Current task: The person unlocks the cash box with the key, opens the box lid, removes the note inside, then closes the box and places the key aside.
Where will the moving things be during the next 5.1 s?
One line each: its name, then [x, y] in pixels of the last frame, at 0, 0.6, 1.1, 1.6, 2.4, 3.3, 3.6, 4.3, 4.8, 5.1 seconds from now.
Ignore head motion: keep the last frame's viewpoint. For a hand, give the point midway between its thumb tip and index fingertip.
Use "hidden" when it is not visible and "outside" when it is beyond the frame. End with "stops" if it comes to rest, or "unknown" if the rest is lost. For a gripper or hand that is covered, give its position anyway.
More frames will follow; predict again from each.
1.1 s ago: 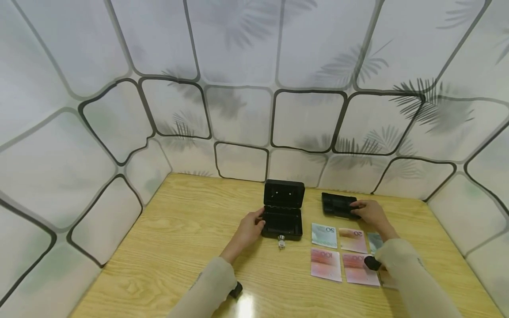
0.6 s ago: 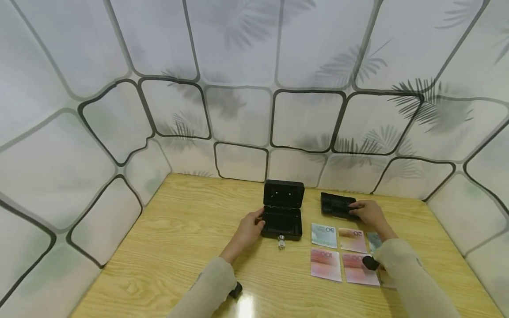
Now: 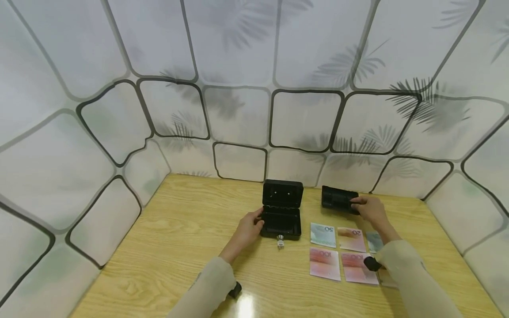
black plastic coin tray: [340, 200] [335, 196] [323, 199] [307, 212] [284, 217] [281, 219] stops
right hand: [350, 203] [346, 199] [335, 202] [320, 214] [299, 217] [293, 218] stops

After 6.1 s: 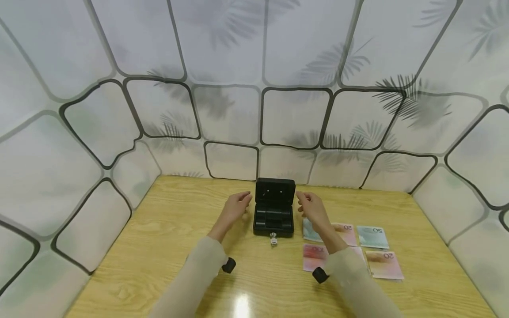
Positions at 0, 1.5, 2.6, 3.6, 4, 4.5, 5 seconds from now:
left hand: [250, 193] [256, 184] [258, 199] [259, 213] [259, 216] stops
right hand: [297, 195] [293, 186] [292, 201] [291, 216] stops

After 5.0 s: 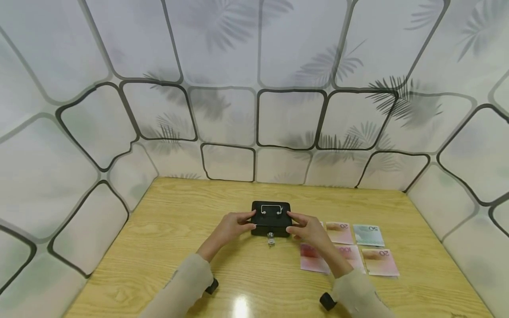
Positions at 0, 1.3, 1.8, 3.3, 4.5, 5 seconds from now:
right hand: [287, 220] [276, 238] [268, 243] stops

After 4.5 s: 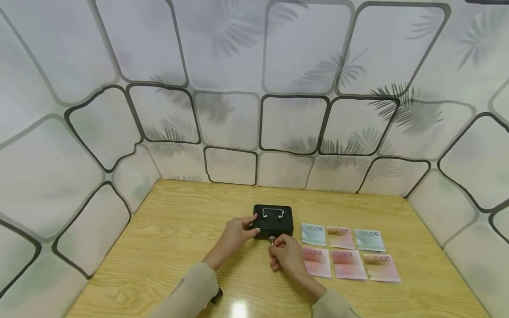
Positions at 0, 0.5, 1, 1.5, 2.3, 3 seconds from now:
small silver keys on a ring: [272, 242] [272, 242] [272, 242] [269, 251] [270, 273] [265, 268]
right hand: [271, 247] [271, 248] [271, 249] [268, 256] [274, 274] unknown

